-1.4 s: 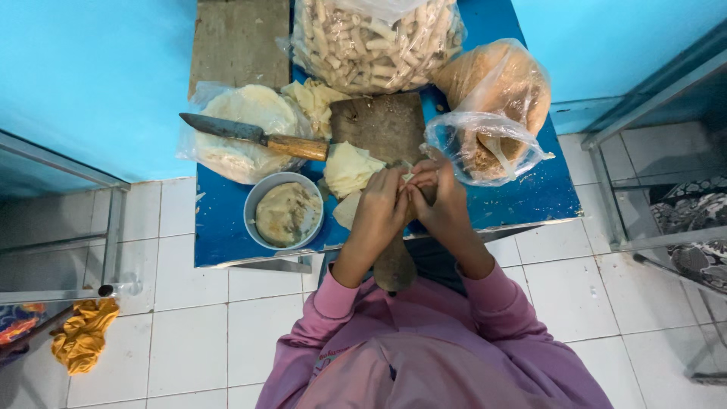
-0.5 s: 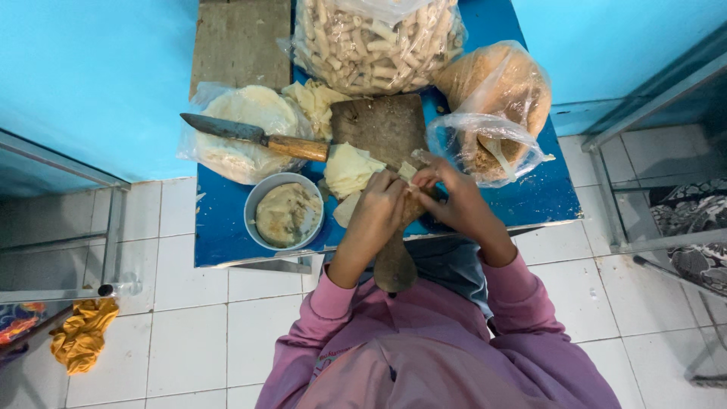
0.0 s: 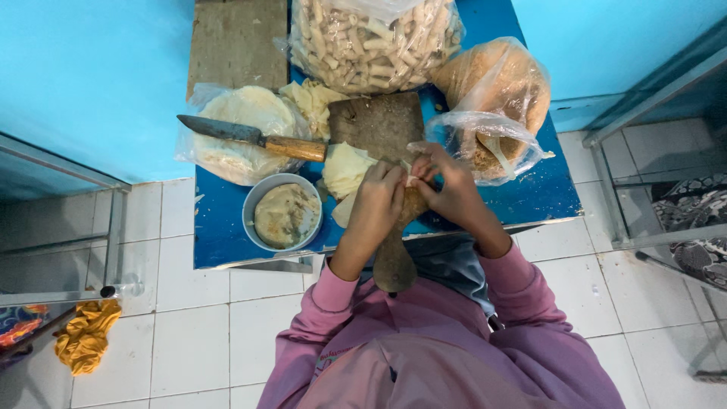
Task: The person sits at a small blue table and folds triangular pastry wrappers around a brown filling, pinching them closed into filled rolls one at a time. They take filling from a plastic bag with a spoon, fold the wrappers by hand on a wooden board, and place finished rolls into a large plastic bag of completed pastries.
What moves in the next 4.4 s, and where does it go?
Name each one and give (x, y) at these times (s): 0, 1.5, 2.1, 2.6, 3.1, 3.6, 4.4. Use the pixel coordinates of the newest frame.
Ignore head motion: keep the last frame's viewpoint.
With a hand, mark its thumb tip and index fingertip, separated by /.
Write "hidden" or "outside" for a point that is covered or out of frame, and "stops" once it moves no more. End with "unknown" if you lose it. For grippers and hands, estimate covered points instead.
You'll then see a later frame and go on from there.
small bowl of paste: (282, 212) (282, 212) (282, 212) (282, 212) (282, 212) (282, 212) (260, 173)
filled pastry roll: (407, 176) (406, 145) (417, 123) (425, 37) hidden hidden hidden
triangular pastry wrapper: (343, 212) (343, 212) (351, 197) (358, 181) (358, 141) (415, 103) (448, 79)
left hand: (401, 183)/(401, 177) (404, 150)/(405, 144) (393, 142)/(394, 125) (367, 192)/(356, 162) (314, 45)/(304, 37) outside (204, 143)/outside
right hand: (413, 182)/(416, 151) (417, 148)/(409, 115) (421, 128)/(416, 83) (444, 49)/(436, 7) (325, 102)/outside outside (321, 68)/outside

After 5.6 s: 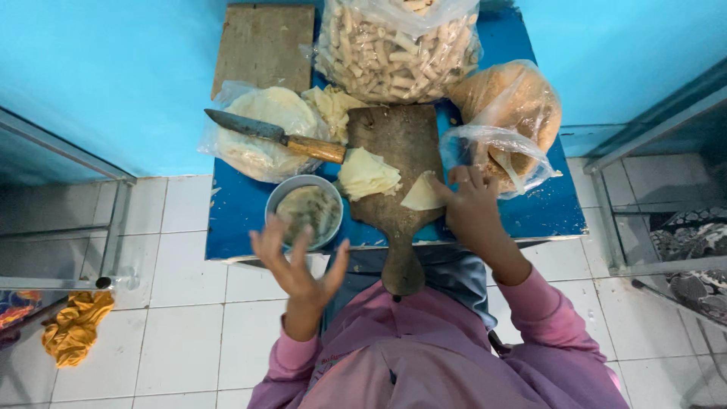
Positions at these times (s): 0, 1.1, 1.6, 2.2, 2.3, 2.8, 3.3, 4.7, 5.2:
plastic spoon: (507, 166) (512, 172) (520, 169) (512, 142) (513, 142) (535, 161) (470, 186) (508, 170) (508, 170)
left hand: (347, 240)/(307, 224) (424, 195)/(416, 183) (430, 184)/(430, 168) (415, 195)/(414, 175) (411, 200)/(408, 179) (408, 205)/(403, 180) (399, 204)/(393, 179) (408, 203)/(411, 193) (407, 207)/(410, 197)
right hand: (450, 198)/(430, 177) (512, 183)/(530, 167) (526, 161)/(534, 151) (535, 154)/(539, 123) (528, 168)/(536, 140) (555, 164)/(568, 157) (510, 188)/(520, 180) (433, 207)/(448, 180) (426, 204)/(438, 171)

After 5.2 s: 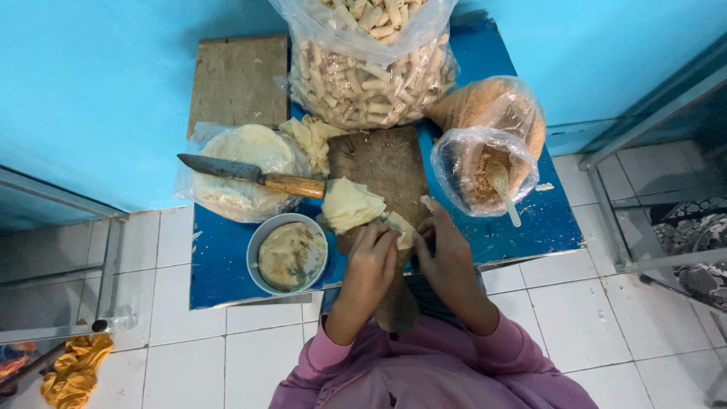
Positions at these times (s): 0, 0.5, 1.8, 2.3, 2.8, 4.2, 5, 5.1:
triangular pastry wrapper: (401, 231) (396, 229) (396, 223) (393, 221) (392, 214) (406, 234) hidden hidden
left hand: (394, 244)/(397, 232) (393, 245)/(395, 232) (389, 234)/(391, 226) (388, 238)/(391, 229) (388, 230)/(390, 224) (407, 236)/(392, 205) (415, 283)/(381, 233) (433, 300)/(397, 241)
right hand: (416, 238)/(426, 201) (403, 239)/(418, 209) (404, 235)/(408, 201) (404, 240)/(402, 209) (405, 228)/(401, 202) (412, 237)/(412, 188) (455, 128)/(483, 49) (416, 160)/(416, 104)

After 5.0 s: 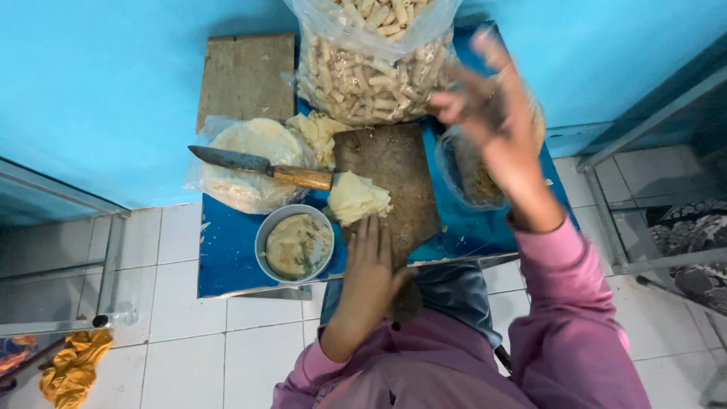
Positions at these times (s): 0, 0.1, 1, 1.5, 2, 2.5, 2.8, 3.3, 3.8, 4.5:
triangular pastry wrapper: hidden hidden hidden (390, 225) (421, 205) (408, 196) (404, 203) stops
triangular pastry wrapper: hidden hidden hidden (387, 227) (377, 242) (366, 239) (370, 241) hidden hidden hidden
large pastry scrap sheet: (318, 134) (318, 134) (318, 134) (318, 134) (318, 134) (318, 134) (318, 134) (318, 134) (302, 140) (305, 137)
left hand: (416, 267)/(384, 219) (432, 284)/(399, 227) (409, 269)/(406, 253) (392, 240)/(388, 235) (372, 250)/(368, 249) (360, 251)/(356, 246) (364, 248)/(361, 241) (368, 251)/(361, 233) (380, 267)/(378, 252) (381, 262)/(382, 251)
right hand: (456, 118)/(483, 42) (418, 148)/(420, 93) (363, 180)/(355, 144) (403, 241)/(403, 196) (440, 195)/(442, 163) (415, 227)/(410, 211) (430, 200)/(430, 183) (369, 193)/(349, 152) (321, 144)/(299, 128) (325, 115)/(309, 81)

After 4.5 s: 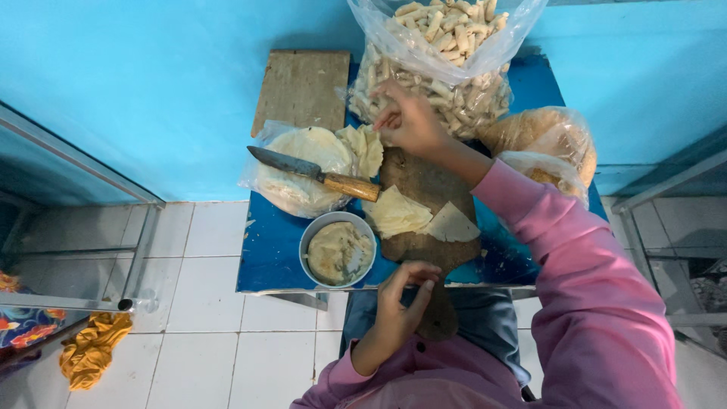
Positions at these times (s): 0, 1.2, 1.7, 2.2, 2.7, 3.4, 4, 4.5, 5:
large pastry scrap sheet: (362, 149) (380, 152) (376, 111) (374, 119) (378, 134) (357, 133) (375, 106) (388, 101) (440, 44)
left hand: (429, 281)/(432, 270) (389, 139)/(391, 100) (368, 109)/(367, 98) (359, 111)/(357, 109) (366, 136)/(367, 107) (340, 105)/(337, 80) (375, 135)/(372, 107) (360, 137)/(360, 128) (345, 143)/(345, 134)
right hand: (384, 130)/(374, 96) (388, 124)/(379, 86) (404, 101)/(401, 61) (388, 113)/(392, 70) (378, 110)/(374, 70) (373, 157)/(355, 134) (385, 92)/(397, 63) (417, 67)/(432, 39) (474, 21)/(500, 0)

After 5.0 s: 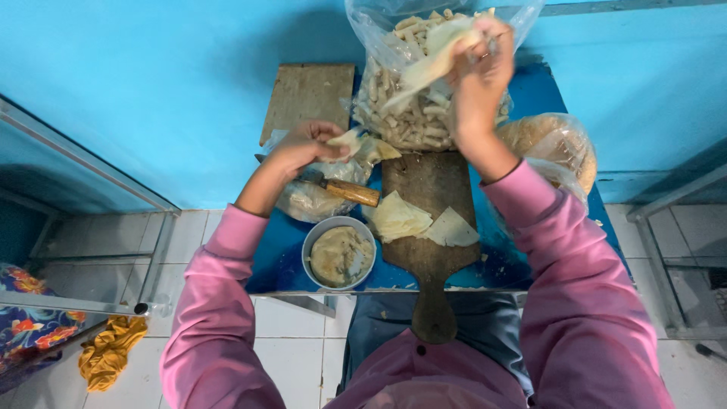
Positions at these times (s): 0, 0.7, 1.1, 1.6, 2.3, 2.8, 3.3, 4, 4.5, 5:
large pastry scrap sheet: (435, 59) (370, 140) stops
small torn pastry piece: (344, 143) (350, 162) (422, 230) (450, 294) (515, 246) (465, 218) (465, 223) hidden hidden hidden
left hand: (345, 153)/(345, 145) (349, 161)/(343, 162) (418, 243)/(407, 234) (458, 307)/(459, 289) (430, 238)/(432, 226) (473, 237)/(459, 205) (459, 220)/(454, 209) (451, 230)/(464, 204) (452, 237)/(459, 211) (446, 245)/(453, 221)
right hand: (462, 40)/(485, 20) (370, 171)/(367, 111) (449, 232)/(459, 179) (467, 300)/(490, 245) (521, 249)/(536, 220) (472, 233)/(490, 183) (472, 219)/(496, 176) (469, 212)/(485, 176) (480, 220)/(463, 197) (466, 215)/(452, 188)

